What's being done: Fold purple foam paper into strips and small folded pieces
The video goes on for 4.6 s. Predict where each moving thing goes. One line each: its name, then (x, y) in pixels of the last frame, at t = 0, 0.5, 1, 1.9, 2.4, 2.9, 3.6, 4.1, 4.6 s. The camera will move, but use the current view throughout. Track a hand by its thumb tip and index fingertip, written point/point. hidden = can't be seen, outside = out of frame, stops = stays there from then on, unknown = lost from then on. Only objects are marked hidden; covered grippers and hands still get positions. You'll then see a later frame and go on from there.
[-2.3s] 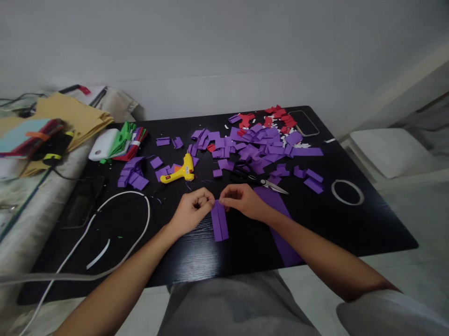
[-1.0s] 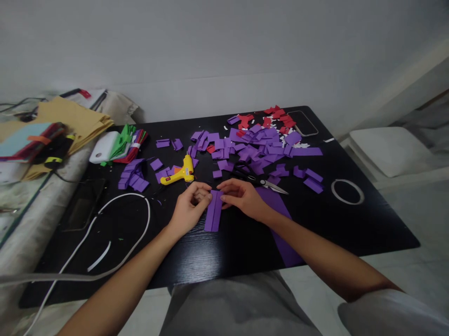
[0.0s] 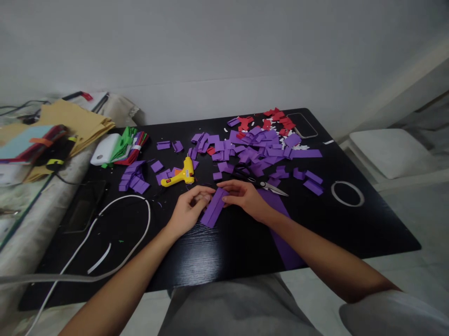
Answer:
long purple foam strip: (214, 207) (216, 201) (221, 201) (220, 202) (233, 198) (221, 191) (219, 187) (220, 197) (218, 204)
small folded purple foam piece: (163, 176) (163, 176) (163, 176) (154, 166) (187, 173) (200, 184) (216, 193) stops
left hand: (212, 197)/(215, 193) (213, 195)/(208, 190) (206, 190)/(206, 188) (155, 169)/(150, 166) (190, 178)/(180, 164) (204, 190)/(201, 178) (216, 197)/(208, 189) (217, 199)/(212, 189) (217, 200)/(211, 195)
right hand: (221, 201)/(217, 186) (223, 202)/(218, 182) (220, 194)/(222, 191) (220, 196)/(223, 191) (229, 187)/(228, 185) (229, 189)/(226, 188) (221, 196)/(221, 187) (219, 201)/(220, 190) (219, 199)/(220, 194)

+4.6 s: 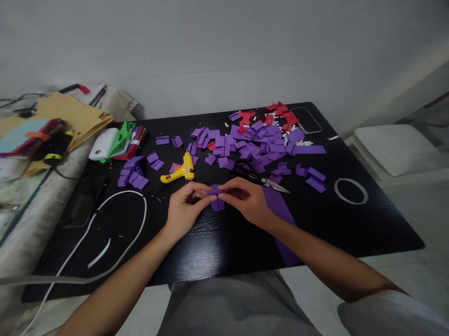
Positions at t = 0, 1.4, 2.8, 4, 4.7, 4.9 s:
long purple foam strip: (217, 201) (217, 208) (217, 209) (214, 214) (220, 214) (221, 214)

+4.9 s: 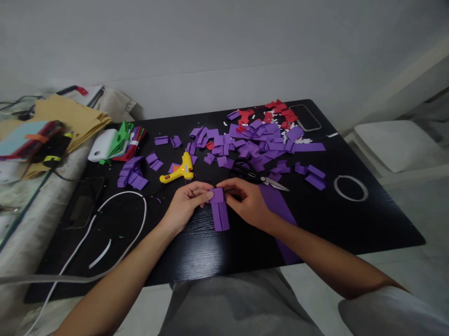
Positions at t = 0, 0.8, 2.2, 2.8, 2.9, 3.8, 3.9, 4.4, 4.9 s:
left hand: (214, 194)/(213, 189) (217, 196)/(216, 193) (213, 200)/(216, 197) (214, 200)/(214, 196) (215, 199)/(212, 193) (213, 194)/(213, 193) (213, 194)/(213, 194) (213, 199)/(215, 197) (213, 201)/(215, 198)
right hand: (224, 194)/(217, 187) (224, 195)/(216, 195) (221, 199)/(216, 197) (220, 198)/(217, 196) (218, 198)/(218, 195) (217, 196)/(222, 191) (217, 196)/(223, 191) (222, 196)/(219, 196) (222, 198)/(218, 196)

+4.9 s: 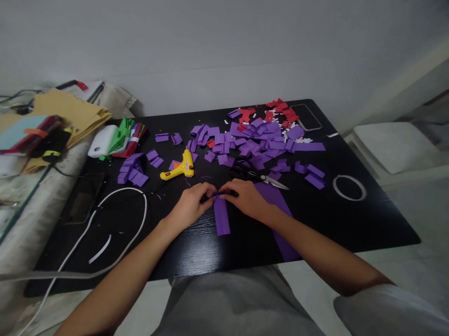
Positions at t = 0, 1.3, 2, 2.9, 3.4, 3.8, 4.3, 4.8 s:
long purple foam strip: (221, 213) (220, 209) (219, 220) (218, 220) (219, 219) (219, 220) (218, 222) (218, 219)
small folded purple foam piece: hidden hidden hidden (217, 193) (218, 201) stops

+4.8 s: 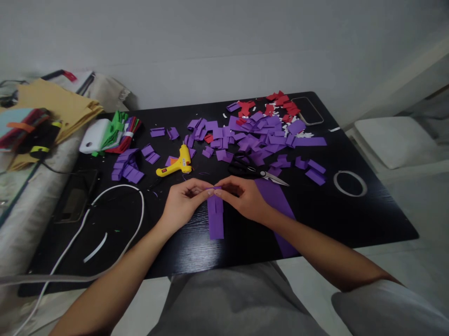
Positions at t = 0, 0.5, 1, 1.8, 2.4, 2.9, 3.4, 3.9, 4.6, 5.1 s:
long purple foam strip: (216, 217) (216, 217) (217, 210) (216, 207) (215, 205) (215, 206) (217, 210) (215, 211) (213, 215) (209, 217)
small folded purple foam piece: (216, 199) (217, 198) (220, 192) (219, 191) (230, 171) stops
left hand: (215, 191)/(213, 189) (215, 190)/(213, 188) (217, 193)/(208, 187) (219, 195)/(211, 186) (218, 196)/(213, 191) (217, 193)/(215, 193) (221, 199)/(217, 198) (221, 198)/(216, 199) (218, 192)/(214, 194) (215, 190)/(211, 194)
right hand: (214, 194)/(214, 189) (215, 191)/(214, 190) (219, 184)/(220, 183) (218, 183)/(220, 183) (219, 185)/(217, 181) (218, 183)/(219, 185) (220, 185)/(221, 186) (220, 183)/(219, 186) (216, 190)/(219, 193) (215, 193)/(219, 193)

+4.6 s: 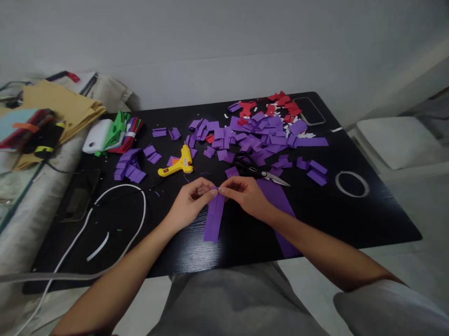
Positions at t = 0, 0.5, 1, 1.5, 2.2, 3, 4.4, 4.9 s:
long purple foam strip: (214, 215) (210, 217) (208, 220) (212, 220) (225, 215) (219, 214) (218, 208) (215, 198)
left hand: (219, 192)/(215, 194) (216, 190)/(212, 194) (215, 192)/(213, 195) (217, 191)/(214, 194) (207, 192)/(205, 193) (213, 193)/(217, 185) (214, 190)/(211, 188) (209, 183)/(204, 181)
right hand: (217, 190)/(220, 193) (216, 193)/(219, 193) (219, 195)/(222, 196) (214, 194)/(219, 194) (222, 188)/(225, 191) (219, 185)/(217, 183) (217, 186)/(218, 188) (218, 189)/(219, 184)

